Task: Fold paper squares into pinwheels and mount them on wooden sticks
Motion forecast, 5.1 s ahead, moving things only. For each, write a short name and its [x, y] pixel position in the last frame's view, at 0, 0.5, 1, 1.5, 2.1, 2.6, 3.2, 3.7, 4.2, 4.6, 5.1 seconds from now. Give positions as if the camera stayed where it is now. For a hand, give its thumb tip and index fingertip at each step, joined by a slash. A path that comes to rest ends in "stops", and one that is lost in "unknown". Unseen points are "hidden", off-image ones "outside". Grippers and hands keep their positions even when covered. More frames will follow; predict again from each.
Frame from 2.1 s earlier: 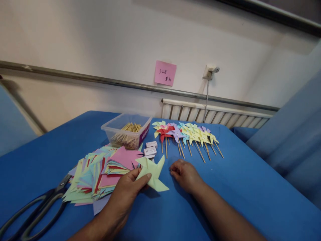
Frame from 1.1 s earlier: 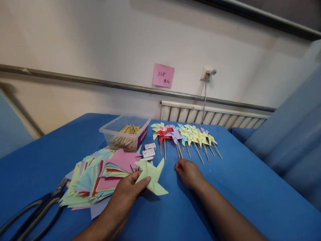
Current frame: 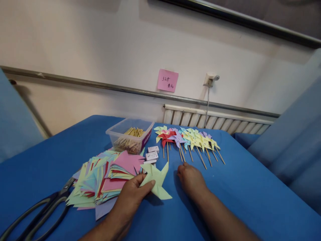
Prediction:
light green paper pinwheel: [156, 180] [156, 180] [156, 181] [156, 180] [159, 181] [160, 182] [159, 181] [159, 181] [158, 180] [159, 182] [162, 184]
left hand: [156, 179]/[157, 181] [156, 179]/[157, 182] [156, 180]/[157, 182] [156, 179]/[156, 182] [160, 182]/[156, 189] [160, 183]/[160, 188] [160, 186]/[158, 191] [160, 186]/[159, 188] [159, 187]/[159, 190] [159, 186]/[159, 187] [160, 190]/[160, 191]
right hand: [181, 173]/[180, 175] [181, 174]/[180, 176] [183, 175]/[181, 175] [183, 173]/[182, 175] [163, 187]/[163, 190] [165, 186]/[165, 189] [164, 187]/[165, 192] [164, 187]/[165, 191] [161, 187]/[164, 190] [161, 186]/[167, 173] [160, 189]/[162, 180]

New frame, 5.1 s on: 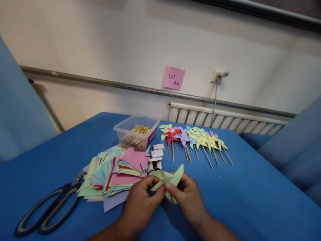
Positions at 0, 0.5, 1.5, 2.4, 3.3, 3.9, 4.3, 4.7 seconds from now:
light green paper pinwheel: [168, 181] [168, 184] [167, 182] [172, 188] [173, 178] [174, 176] [172, 179] [173, 179]
left hand: [166, 186]/[165, 188] [166, 187]/[165, 189] [159, 187]/[165, 182] [161, 192]/[172, 189] [163, 188]/[169, 186] [164, 189]/[169, 188] [164, 188]/[170, 183] [166, 191]/[174, 183]
right hand: [166, 186]/[168, 177] [168, 186]/[169, 182] [177, 176]/[168, 193] [173, 187]/[173, 186] [173, 174]/[170, 173] [175, 171]/[176, 177] [171, 174]/[171, 180] [173, 175]/[172, 179]

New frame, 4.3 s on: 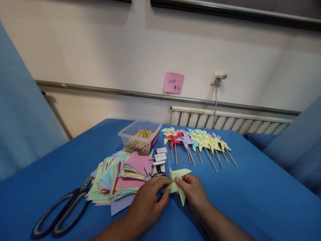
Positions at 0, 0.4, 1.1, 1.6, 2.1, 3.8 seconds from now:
light green paper pinwheel: [176, 182] [176, 182] [170, 178] [171, 184] [174, 185] [165, 182]
left hand: [169, 191]/[174, 186] [170, 194]/[178, 186] [166, 182]/[167, 181] [170, 182]/[168, 182] [172, 183]/[165, 178] [169, 181]/[170, 183]
right hand: [174, 177]/[175, 182] [177, 178]/[176, 182] [184, 173]/[173, 186] [171, 188]/[171, 180] [176, 188]/[175, 192] [178, 190]/[171, 184]

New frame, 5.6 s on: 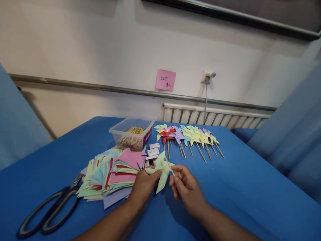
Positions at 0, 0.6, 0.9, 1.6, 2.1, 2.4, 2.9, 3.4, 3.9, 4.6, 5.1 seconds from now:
thin wooden stick: [171, 169] [167, 180] stops
right hand: [174, 176]/[171, 171] [166, 181]/[169, 186] [166, 182]/[167, 185] [171, 179]/[168, 188] [170, 178]/[170, 188] [168, 178]/[170, 188] [168, 180]/[171, 189] [167, 181]/[170, 188] [167, 181]/[171, 188] [167, 181]/[172, 190] [170, 174]/[170, 192]

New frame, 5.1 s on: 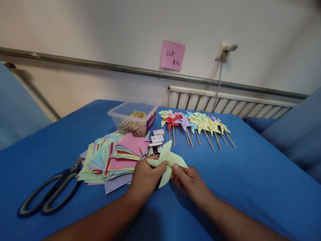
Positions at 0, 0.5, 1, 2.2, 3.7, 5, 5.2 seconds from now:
right hand: [174, 164]/[173, 181] [173, 164]/[172, 176] [174, 165]/[173, 177] [171, 169]/[176, 178] stops

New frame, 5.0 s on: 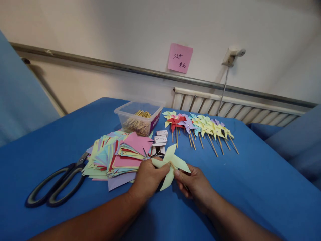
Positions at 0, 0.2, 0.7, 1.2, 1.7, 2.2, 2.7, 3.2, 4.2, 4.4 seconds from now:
thin wooden stick: [177, 173] [177, 173] [177, 173] [177, 172] [176, 172] [176, 173] [177, 173] [176, 173] [181, 179] [182, 180]

